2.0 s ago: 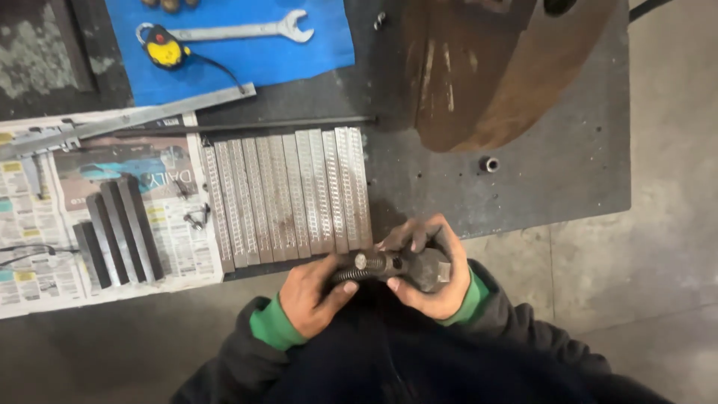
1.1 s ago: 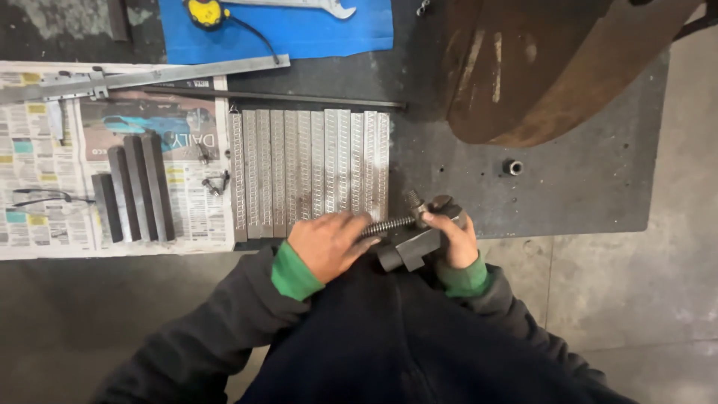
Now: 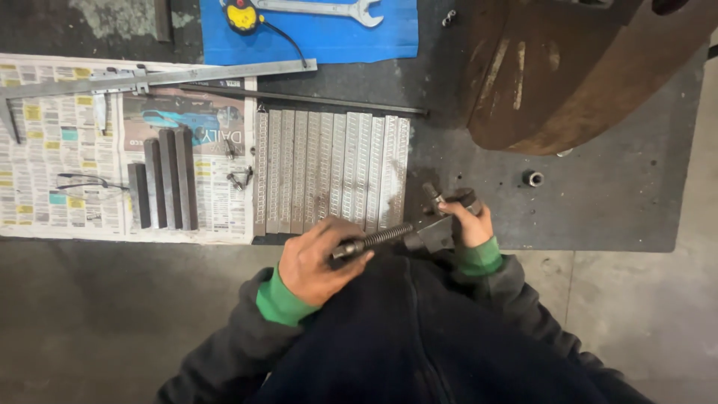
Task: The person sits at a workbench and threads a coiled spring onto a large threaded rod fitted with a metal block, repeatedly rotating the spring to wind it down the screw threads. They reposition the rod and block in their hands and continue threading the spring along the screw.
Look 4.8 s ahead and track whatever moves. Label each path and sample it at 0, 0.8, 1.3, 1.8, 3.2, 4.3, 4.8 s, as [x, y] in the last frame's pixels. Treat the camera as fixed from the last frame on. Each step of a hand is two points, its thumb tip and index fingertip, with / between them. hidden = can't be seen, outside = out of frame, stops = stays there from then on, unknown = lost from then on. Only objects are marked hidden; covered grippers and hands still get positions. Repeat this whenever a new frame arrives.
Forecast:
dark threaded steel screw rod: [372, 241] [350, 226] [364, 233] [378, 206] [375, 238] [405, 224] [478, 223]
stepped metal jaw block with hole: [439, 231] [464, 230] [460, 236] [454, 228] [442, 246] [485, 222] [513, 217]
cylindrical steel pin with threaded tip: [436, 201] [451, 196] [446, 198] [442, 192] [415, 235] [458, 199] [490, 190]
left hand: [369, 258]/[360, 232] [352, 242]/[337, 230] [351, 242]/[354, 236] [388, 223]/[390, 212] [390, 244]/[394, 223] [402, 221]/[405, 239] [487, 226]/[469, 229]
right hand: [448, 205]/[447, 197] [464, 195]/[443, 198] [468, 198]/[446, 202] [461, 192]/[439, 188] [462, 243]/[416, 221] [509, 231]/[468, 192] [539, 217]/[507, 183]

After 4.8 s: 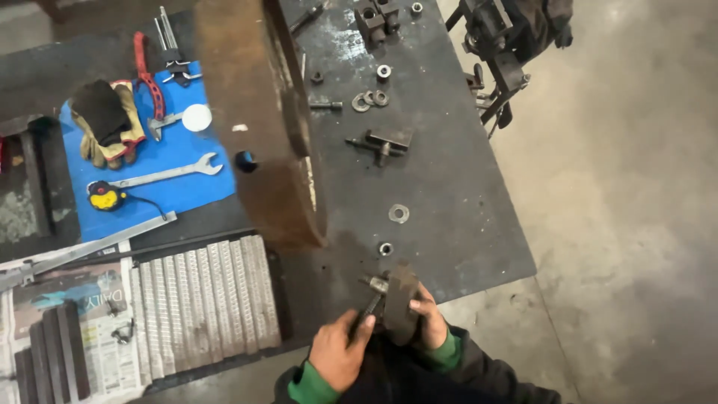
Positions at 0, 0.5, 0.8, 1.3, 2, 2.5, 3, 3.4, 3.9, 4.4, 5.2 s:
dark threaded steel screw rod: [365, 315] [393, 310] [390, 315] [385, 329] [421, 289] [414, 304] [413, 319] [414, 324] [407, 329] [410, 326] [403, 307]
stepped metal jaw block with hole: [401, 305] [417, 294] [415, 292] [412, 301] [439, 280] [440, 286] [453, 303] [461, 305] [450, 308] [461, 302] [449, 275]
cylindrical steel pin with threaded tip: [377, 285] [394, 277] [389, 277] [385, 286] [417, 262] [418, 268] [430, 278] [434, 279] [423, 289] [427, 289] [425, 259]
left hand: [367, 318]/[362, 322] [393, 315]/[391, 309] [398, 316]/[389, 306] [379, 325]/[385, 322] [426, 311]/[420, 284] [415, 315]/[404, 299] [421, 324]/[404, 309] [422, 327]/[406, 313] [422, 335]/[404, 317] [421, 333]/[402, 315] [412, 314]/[398, 305]
right hand: [415, 302]/[394, 277] [431, 288]/[410, 268] [426, 290]/[407, 269] [422, 301]/[408, 271] [456, 282]/[436, 265] [459, 296]/[438, 271] [470, 315]/[442, 270] [477, 320]/[445, 271] [470, 322]/[435, 279] [485, 293]/[438, 277] [462, 266]/[436, 245]

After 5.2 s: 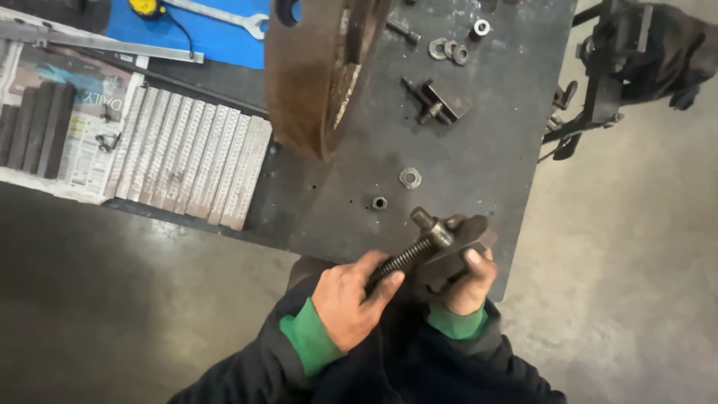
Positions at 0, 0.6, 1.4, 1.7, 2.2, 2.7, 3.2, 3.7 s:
dark threaded steel screw rod: [393, 266] [381, 265] [390, 265] [382, 258] [390, 268] [420, 266] [450, 263] [449, 257]
stepped metal jaw block with hole: [452, 256] [419, 272] [468, 279] [443, 270] [433, 270] [454, 276] [471, 269] [481, 261]
cylindrical steel pin with threaded tip: [434, 230] [414, 246] [457, 259] [433, 251] [426, 251] [450, 257] [461, 256] [475, 244]
left hand: [399, 276]/[388, 263] [382, 269]/[372, 269] [365, 269]/[376, 264] [367, 264]/[375, 260] [381, 277]/[378, 262] [418, 272]/[403, 257] [454, 264]/[435, 276] [453, 268]/[428, 256]
right hand: [471, 252]/[452, 221] [448, 243]/[428, 235] [486, 256]/[469, 253] [456, 250]/[443, 246] [448, 248]/[439, 244] [471, 256]/[464, 255] [476, 247]/[478, 240] [489, 234]/[489, 230]

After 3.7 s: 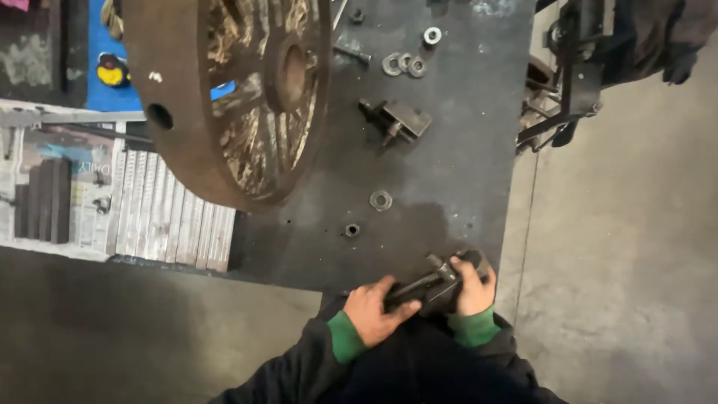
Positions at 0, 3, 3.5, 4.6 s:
dark threaded steel screw rod: [411, 288] [288, 282] [166, 300] [184, 277]
stepped metal jaw block with hole: [449, 288] [300, 278] [192, 290] [202, 285]
cylindrical steel pin with threaded tip: [443, 270] [289, 268] [206, 264] [224, 252]
left hand: [412, 302]/[392, 286] [279, 302]/[282, 293] [164, 289]/[160, 326] [174, 290]/[179, 280]
right hand: [456, 261]/[458, 256] [297, 276]/[316, 263] [220, 279]/[231, 248] [240, 238]/[241, 238]

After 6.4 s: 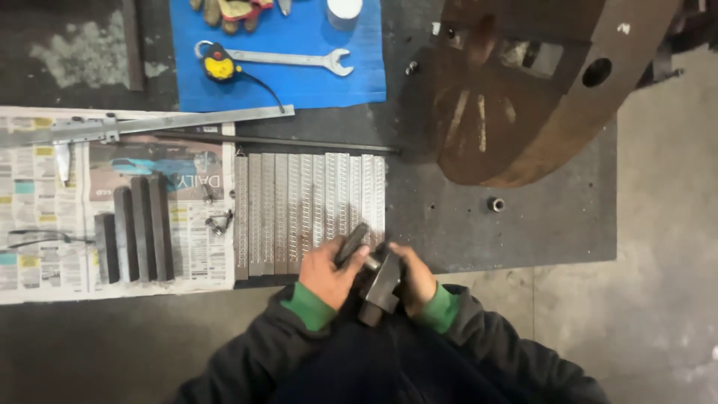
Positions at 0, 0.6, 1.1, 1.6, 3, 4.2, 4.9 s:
dark threaded steel screw rod: [350, 246] [328, 227] [314, 214] [360, 256] [373, 263] [377, 273] [378, 270]
stepped metal jaw block with hole: [383, 285] [353, 262] [319, 197] [317, 204] stops
cylindrical steel pin with threaded tip: [371, 264] [405, 292] [408, 253] [406, 249] [428, 266] [423, 280] [427, 276]
left hand: [366, 248]/[355, 250] [373, 270]/[353, 242] [322, 220]/[310, 190] [362, 267]/[364, 239] [355, 283]/[374, 253] [349, 298]/[382, 267] [360, 292]/[378, 257]
right hand: [395, 244]/[377, 249] [415, 286]/[408, 257] [414, 254]/[407, 236] [409, 261]/[404, 231] [434, 280]/[415, 234] [437, 267]/[415, 270] [436, 261]/[413, 270]

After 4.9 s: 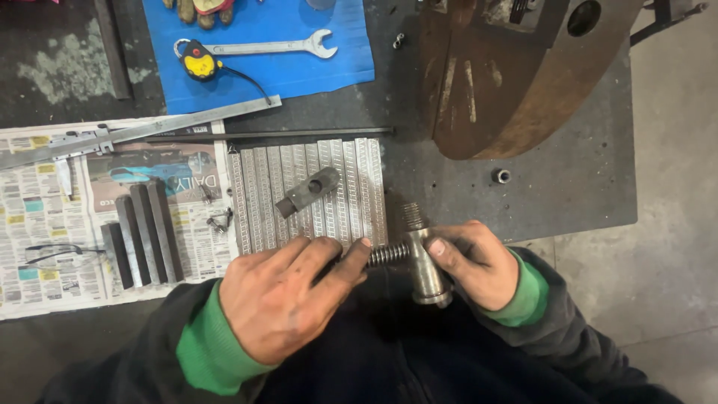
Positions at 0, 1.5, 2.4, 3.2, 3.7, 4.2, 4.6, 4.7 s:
dark threaded steel screw rod: [365, 258] [343, 271] [347, 273] [342, 258] [343, 255] [354, 237] [342, 268] [338, 271]
cylindrical steel pin with threaded tip: [424, 259] [403, 263] [406, 262] [405, 261] [409, 253] [410, 219] [402, 253] [403, 253]
left hand: [348, 282]/[363, 245] [338, 271]/[341, 294] [342, 277]/[355, 269] [341, 258]/[335, 232] [348, 270]/[343, 233] [346, 263]/[349, 225] [334, 275]/[343, 269] [328, 270]/[341, 276]
right hand: [431, 244]/[411, 253] [429, 255]/[383, 251] [441, 247]/[406, 235] [446, 254]/[409, 248] [442, 237]/[411, 238] [436, 215]/[396, 224] [425, 235]/[385, 251] [427, 234]/[387, 254]

